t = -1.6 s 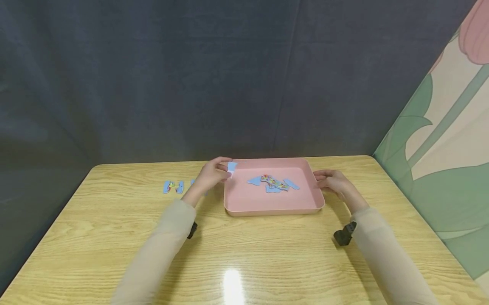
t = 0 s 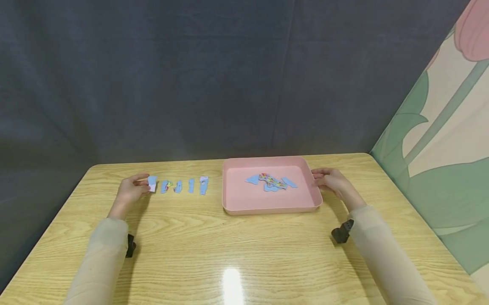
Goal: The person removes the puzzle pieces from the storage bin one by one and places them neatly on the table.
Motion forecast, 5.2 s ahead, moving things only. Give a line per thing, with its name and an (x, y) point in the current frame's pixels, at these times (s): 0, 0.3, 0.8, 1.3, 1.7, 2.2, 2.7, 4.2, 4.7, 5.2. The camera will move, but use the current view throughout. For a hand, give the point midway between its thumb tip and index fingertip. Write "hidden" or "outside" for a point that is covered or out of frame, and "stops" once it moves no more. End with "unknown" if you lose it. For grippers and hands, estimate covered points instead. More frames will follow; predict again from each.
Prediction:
left hand: (154, 182) (155, 184) (155, 185) (156, 186) (172, 177) (215, 169) (249, 170) (261, 178) (260, 180) (262, 176)

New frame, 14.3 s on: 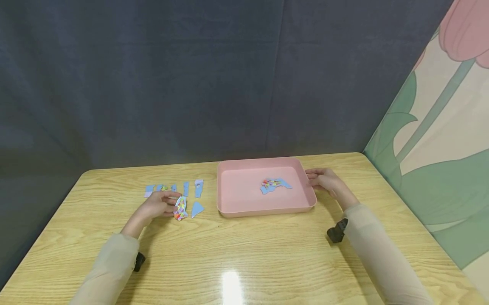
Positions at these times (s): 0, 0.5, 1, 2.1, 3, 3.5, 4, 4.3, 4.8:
left hand: (184, 203) (185, 205) (196, 194) (260, 177) (273, 181) (274, 183) (275, 183) (272, 180) (269, 175)

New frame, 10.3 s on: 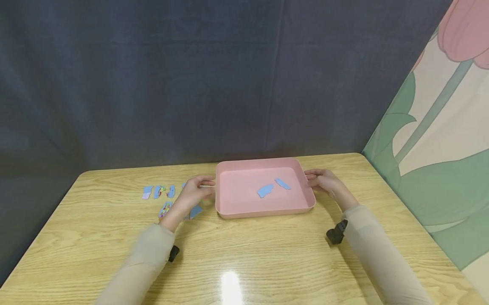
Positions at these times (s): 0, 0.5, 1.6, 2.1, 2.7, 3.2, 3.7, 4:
wide plain blue puzzle piece: (264, 191) (264, 191) (264, 191) (266, 191) (267, 192) (264, 187) (247, 190) (235, 188)
left hand: (219, 183) (246, 182) (269, 187) (271, 192) (271, 192) (268, 186) (252, 185) (240, 184)

